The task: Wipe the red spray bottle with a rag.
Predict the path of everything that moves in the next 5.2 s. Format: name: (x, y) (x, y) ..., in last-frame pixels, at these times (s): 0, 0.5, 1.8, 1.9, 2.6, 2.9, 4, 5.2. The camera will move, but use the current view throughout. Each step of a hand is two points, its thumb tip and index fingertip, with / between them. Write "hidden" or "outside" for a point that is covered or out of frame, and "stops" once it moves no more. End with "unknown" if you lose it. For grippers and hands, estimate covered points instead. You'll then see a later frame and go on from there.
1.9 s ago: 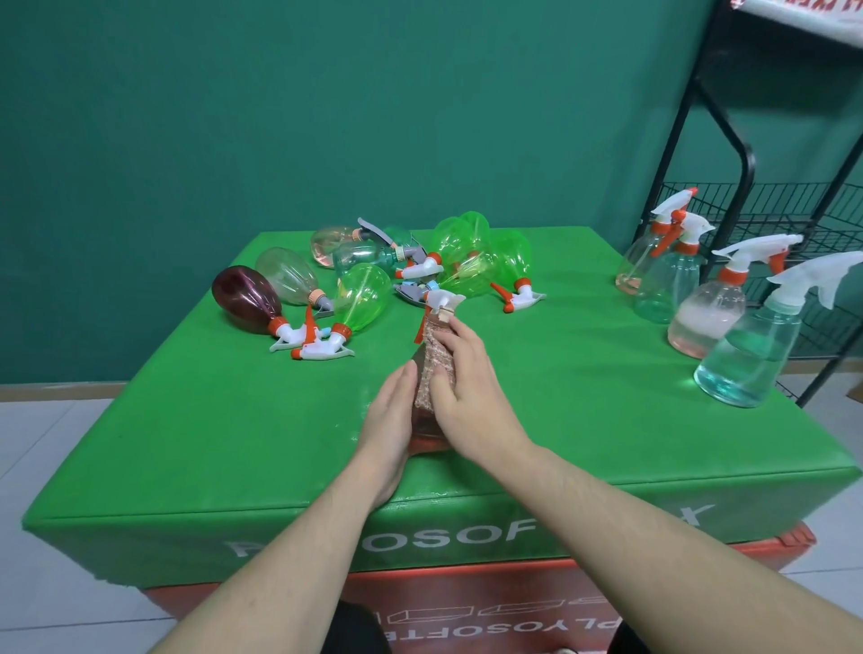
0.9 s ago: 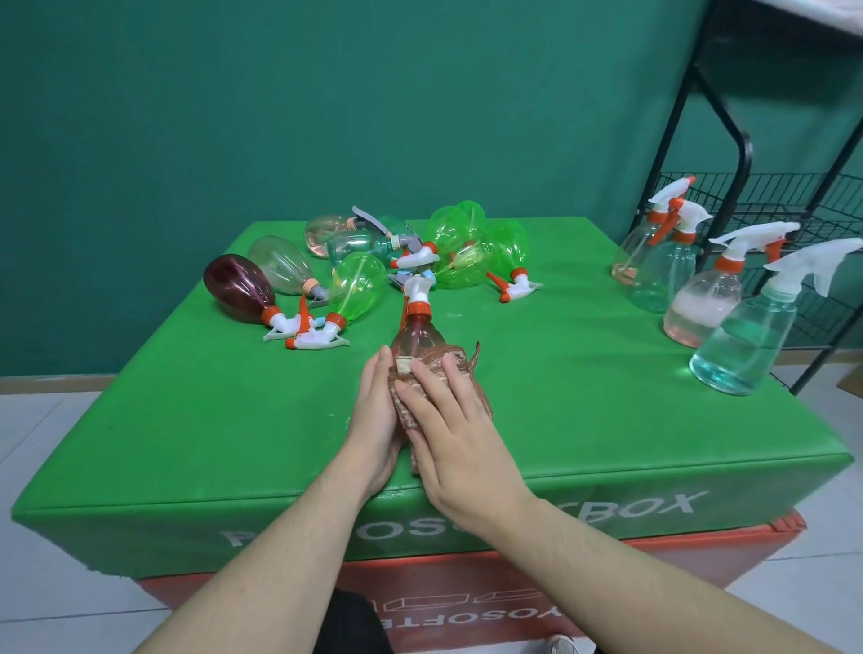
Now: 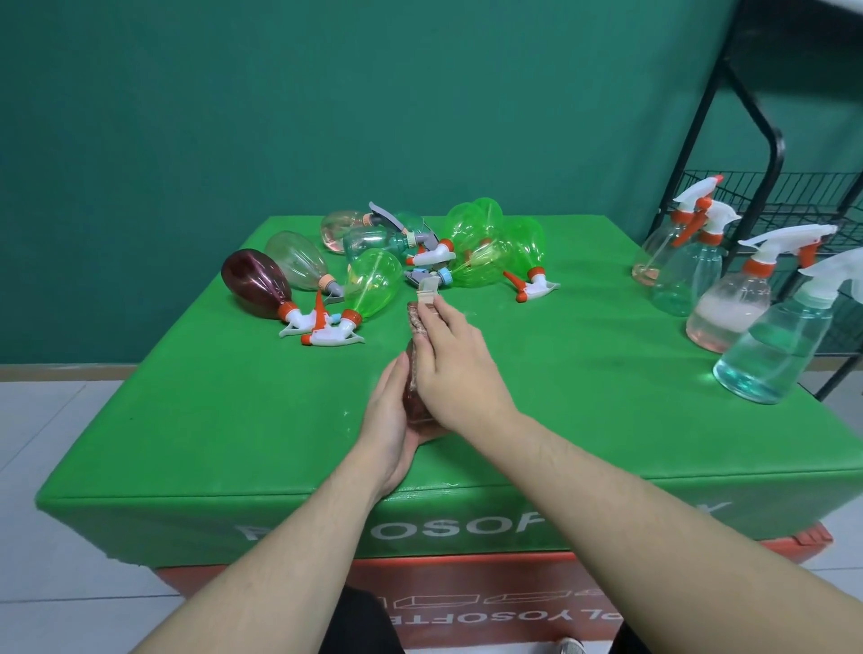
brown patterned rag: (427, 340) (435, 379) (421, 353) (424, 363) (427, 374) (432, 350) (431, 382) (432, 377)
left hand: (405, 353)/(431, 343) (407, 356)/(420, 349) (406, 346)/(421, 341) (409, 346)/(422, 344) (379, 345)/(429, 352) (405, 352)/(438, 348) (407, 340)/(413, 351) (411, 349)/(420, 347)
right hand: (418, 338)/(419, 308) (420, 404)/(408, 363) (414, 355)/(407, 327) (423, 363)/(415, 332) (422, 402)/(410, 361) (427, 362)/(416, 331) (428, 415)/(413, 369) (427, 391)/(418, 343)

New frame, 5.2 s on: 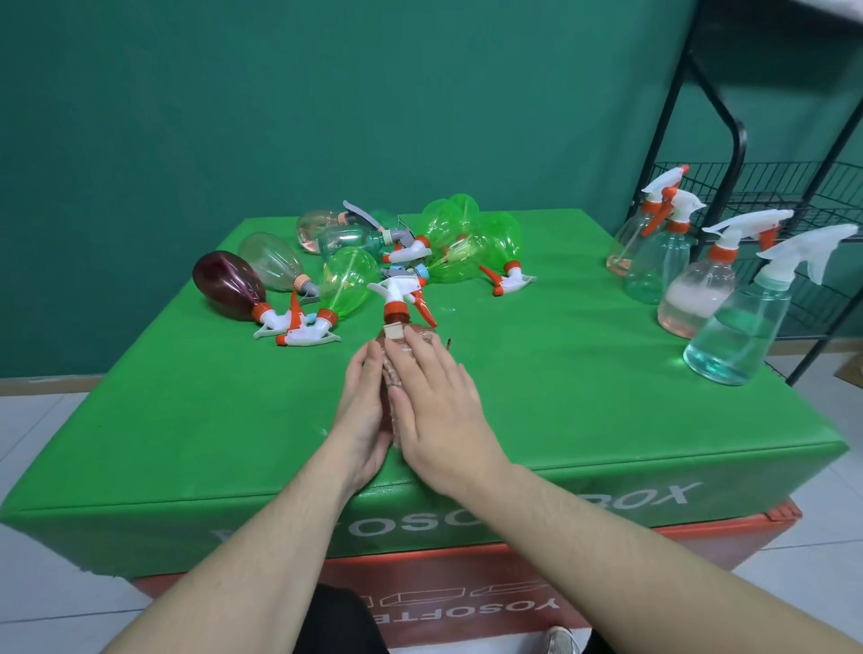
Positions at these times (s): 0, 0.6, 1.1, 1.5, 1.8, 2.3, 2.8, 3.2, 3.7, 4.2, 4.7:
brown patterned rag: (403, 371) (411, 378) (405, 346) (403, 375) (404, 386) (398, 354) (396, 355) (403, 384) (405, 361) (401, 327) (398, 375)
left hand: (383, 344)/(394, 342) (374, 340)/(420, 350) (399, 353)/(406, 341) (401, 347)/(394, 342) (389, 350)/(386, 350) (389, 342)/(413, 340) (390, 342)/(412, 341) (373, 331)/(398, 351) (378, 349)/(416, 348) (380, 350)/(416, 348) (372, 350)/(416, 350)
right hand: (398, 384)/(389, 338) (410, 389)/(401, 347) (411, 328)/(403, 302) (404, 370)/(399, 328) (400, 405)/(398, 353) (402, 348)/(394, 312) (398, 351)/(394, 316) (399, 400)/(393, 350) (399, 386)/(387, 342) (402, 323)/(397, 294) (400, 390)/(391, 345)

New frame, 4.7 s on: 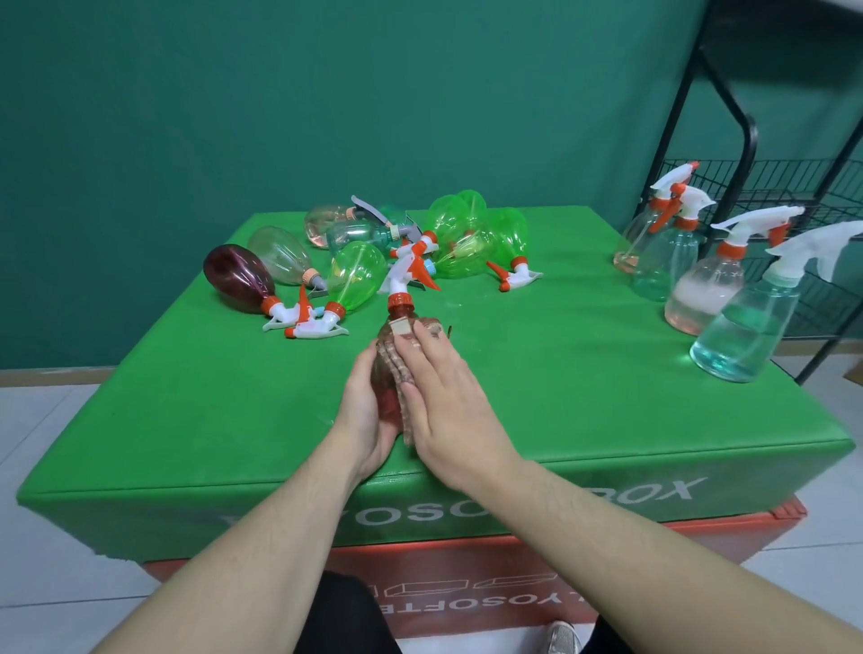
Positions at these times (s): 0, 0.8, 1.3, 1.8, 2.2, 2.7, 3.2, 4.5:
brown patterned rag: (406, 367) (402, 342) (398, 337) (406, 378) (409, 360) (401, 333) (396, 367) (397, 350)
left hand: (380, 343)/(423, 343) (390, 343)/(425, 340) (383, 344)/(416, 338) (383, 326)/(404, 347) (389, 345)/(425, 344) (385, 340)/(422, 339) (370, 332)/(428, 346) (367, 330)/(422, 332)
right hand: (408, 381)/(399, 337) (405, 352)/(392, 318) (401, 338)/(396, 306) (408, 400)/(398, 351) (410, 377)/(396, 333) (403, 326)/(399, 295) (396, 389)/(388, 343) (405, 345)/(401, 312)

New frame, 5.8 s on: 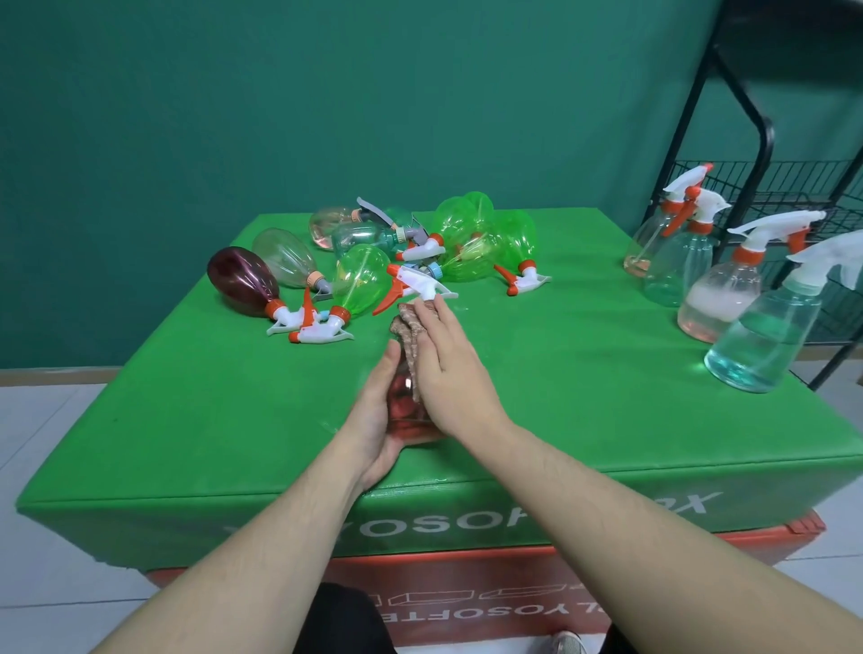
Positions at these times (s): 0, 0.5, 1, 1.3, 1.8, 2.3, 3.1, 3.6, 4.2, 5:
red spray bottle: (413, 373) (403, 366) (415, 367) (414, 372) (413, 373) (398, 363) (405, 365) (396, 358) (537, 323) (739, 351)
brown patterned rag: (413, 344) (407, 389) (420, 381) (413, 342) (421, 366) (409, 391) (409, 334) (420, 378) (596, 342) (847, 452)
left hand: (397, 343)/(433, 348) (382, 339)/(432, 356) (386, 339)/(438, 353) (408, 349)/(438, 352) (423, 352)/(423, 347) (378, 340)/(430, 358) (404, 345)/(427, 342) (403, 336)/(438, 348) (543, 305)/(576, 317) (817, 367)/(749, 338)
right hand: (421, 335)/(413, 300) (411, 411)/(405, 356) (427, 396)/(419, 343) (423, 342)/(412, 303) (427, 368)/(424, 325) (416, 410)/(404, 356) (412, 326)/(406, 291) (427, 382)/(430, 330) (637, 323)/(603, 315) outside/(857, 382)

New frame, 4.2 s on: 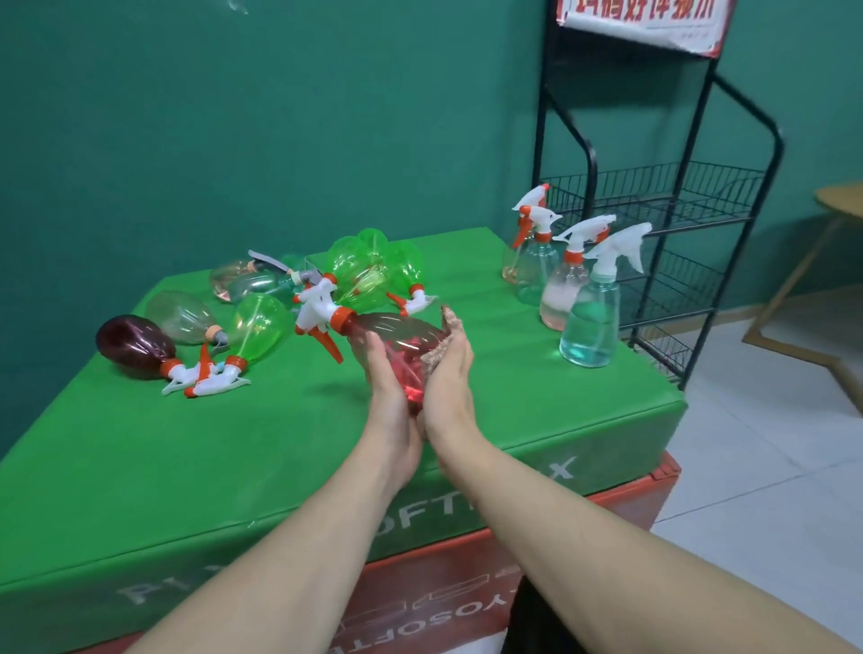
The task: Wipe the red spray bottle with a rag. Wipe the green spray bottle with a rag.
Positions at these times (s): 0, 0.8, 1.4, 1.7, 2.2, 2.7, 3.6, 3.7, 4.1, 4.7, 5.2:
red spray bottle: (391, 342) (559, 337) (593, 349) (601, 352) (615, 361) stops
brown patterned rag: (437, 351) (638, 403) (697, 421) (686, 436) (500, 405) (416, 360) (406, 331) (408, 334) (410, 365) (412, 411) (411, 407)
green spray bottle with white and orange trigger: (343, 263) (343, 263) (343, 263) (343, 263) (343, 263) (343, 263) (343, 272) (342, 277) (330, 317) (308, 372) (327, 390)
green spray bottle with grey and blue trigger: (360, 291) (360, 291) (360, 291) (360, 291) (360, 291) (360, 291) (360, 291) (360, 291) (377, 303) stops
left hand: (375, 328)/(421, 331) (610, 340)/(566, 325) (659, 364)/(591, 332) (642, 366)/(576, 335) (450, 371)/(438, 356) (354, 361)/(348, 339) (348, 309)/(345, 300) (353, 317)/(350, 306) (363, 359)/(355, 342) (348, 387)/(352, 383) (299, 395)/(353, 366)
right hand: (457, 330)/(446, 326) (661, 352)/(639, 347) (699, 374)/(695, 368) (678, 390)/(674, 378) (493, 366)/(492, 353) (406, 331)/(405, 322) (402, 305)/(401, 297) (403, 309)/(403, 301) (403, 336)/(403, 326) (403, 375)/(404, 363) (404, 369)/(404, 359)

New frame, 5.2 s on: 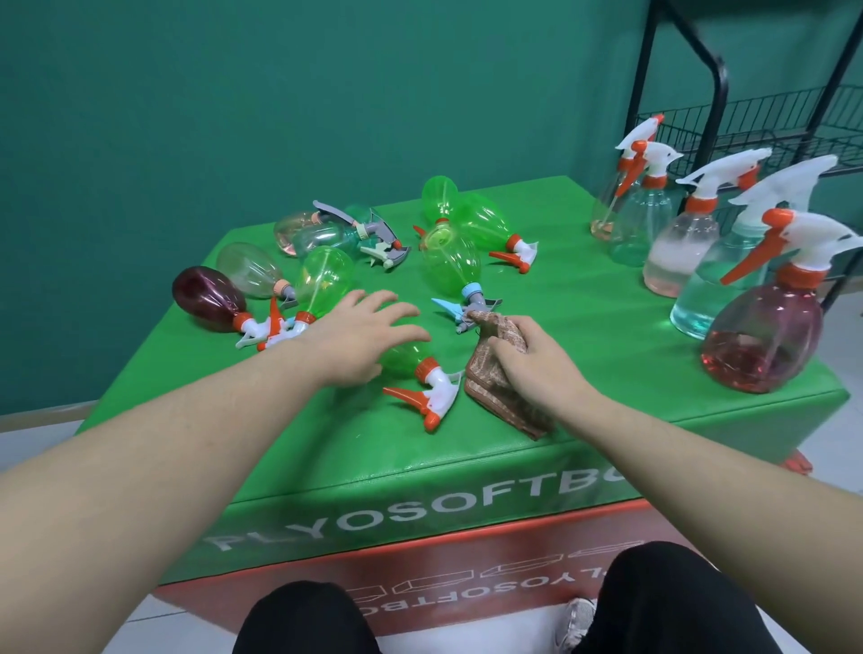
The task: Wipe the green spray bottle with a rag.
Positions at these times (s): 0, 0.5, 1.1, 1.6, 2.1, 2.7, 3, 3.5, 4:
brown patterned rag: (498, 378) (487, 382) (385, 365) (415, 400) (389, 413) (387, 371) (378, 361) (395, 404) (400, 393)
green spray bottle with white and orange trigger: (401, 353) (370, 375) (344, 403) (346, 394) (344, 392) (346, 393) (340, 391) (343, 387) (336, 389)
left hand: (373, 357)/(430, 328) (376, 408)/(381, 339) (352, 435)/(345, 360) (355, 424)/(348, 357) (350, 423)/(345, 357) (357, 419)/(343, 352) (356, 418)/(342, 352) (357, 414)/(343, 352) (353, 413)/(336, 350)
right hand: (492, 335)/(491, 323) (479, 340)/(481, 325) (381, 373)/(370, 352) (422, 412)/(402, 372) (394, 458)/(371, 410) (388, 376)/(377, 339) (378, 366)/(367, 333) (406, 427)/(385, 378) (400, 410)/(387, 362)

